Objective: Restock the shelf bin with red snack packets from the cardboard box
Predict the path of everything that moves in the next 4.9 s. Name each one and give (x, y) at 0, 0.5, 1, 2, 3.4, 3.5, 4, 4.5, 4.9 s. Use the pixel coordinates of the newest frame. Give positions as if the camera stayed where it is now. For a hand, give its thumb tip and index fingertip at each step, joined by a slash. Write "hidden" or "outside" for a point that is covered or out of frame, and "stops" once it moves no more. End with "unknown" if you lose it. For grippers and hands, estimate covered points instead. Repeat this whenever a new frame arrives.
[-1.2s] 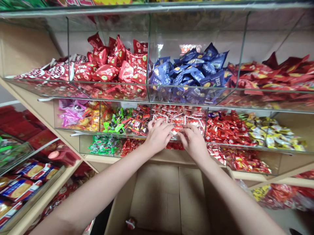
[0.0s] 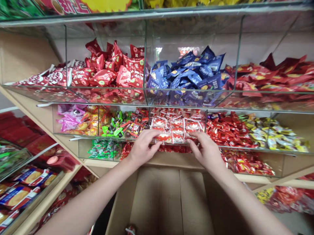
red and white snack packet: (164, 137) (146, 133) (147, 139) (157, 139) (157, 139) (157, 139) hidden hidden hidden
red and white snack packet: (130, 230) (130, 230) (130, 230) hidden hidden hidden (160, 131) (161, 132) (160, 134)
red and white snack packet: hidden hidden hidden outside (182, 173) (184, 171) (183, 177) (182, 178) (183, 157)
left hand: (163, 142)/(165, 135) (147, 139)/(140, 132) (145, 145)/(140, 133) unknown
right hand: (186, 141)/(186, 136) (164, 148)/(163, 140) (159, 149)/(158, 135) outside/(195, 222) (187, 180)/(187, 181) (189, 179)/(189, 181) (190, 182)/(190, 185) (189, 182)/(189, 184) (190, 160)/(190, 161)

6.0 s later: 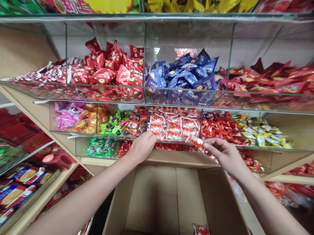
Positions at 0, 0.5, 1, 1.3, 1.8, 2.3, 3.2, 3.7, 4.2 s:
red and white snack packet: (197, 142) (192, 151) (192, 153) (195, 154) (204, 126) (197, 125) (194, 135) (192, 132) (191, 131)
left hand: (155, 140)/(154, 143) (158, 134)/(160, 132) (154, 136)/(160, 133) (159, 139)/(164, 134) (186, 130)/(185, 130) (187, 132)/(190, 126) (191, 137)/(190, 125) (188, 139)/(190, 124) (186, 140)/(190, 124)
right hand: (203, 145)/(203, 145) (199, 152)/(198, 153) (199, 154)/(199, 155) (203, 155)/(201, 156) (209, 126)/(209, 127) (197, 125)/(196, 122) (195, 138)/(195, 132) (193, 136)/(191, 129) (194, 137)/(192, 128)

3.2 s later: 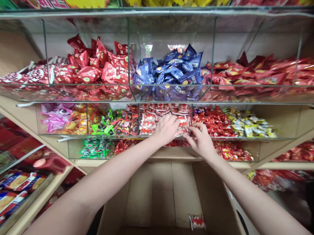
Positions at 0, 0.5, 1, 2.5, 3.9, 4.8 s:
red and white snack packet: (185, 130) (183, 127) (182, 127) (180, 115) hidden hidden
left hand: (182, 132)/(181, 121) (179, 134)/(181, 120) (177, 136)/(181, 120) (181, 131)/(180, 120) (169, 116)/(175, 107) (177, 128)/(180, 120)
right hand: (186, 133)/(186, 127) (184, 131)/(183, 125) (185, 132)/(183, 123) (181, 113)/(183, 114) (185, 109)/(184, 111) (183, 125)/(183, 126)

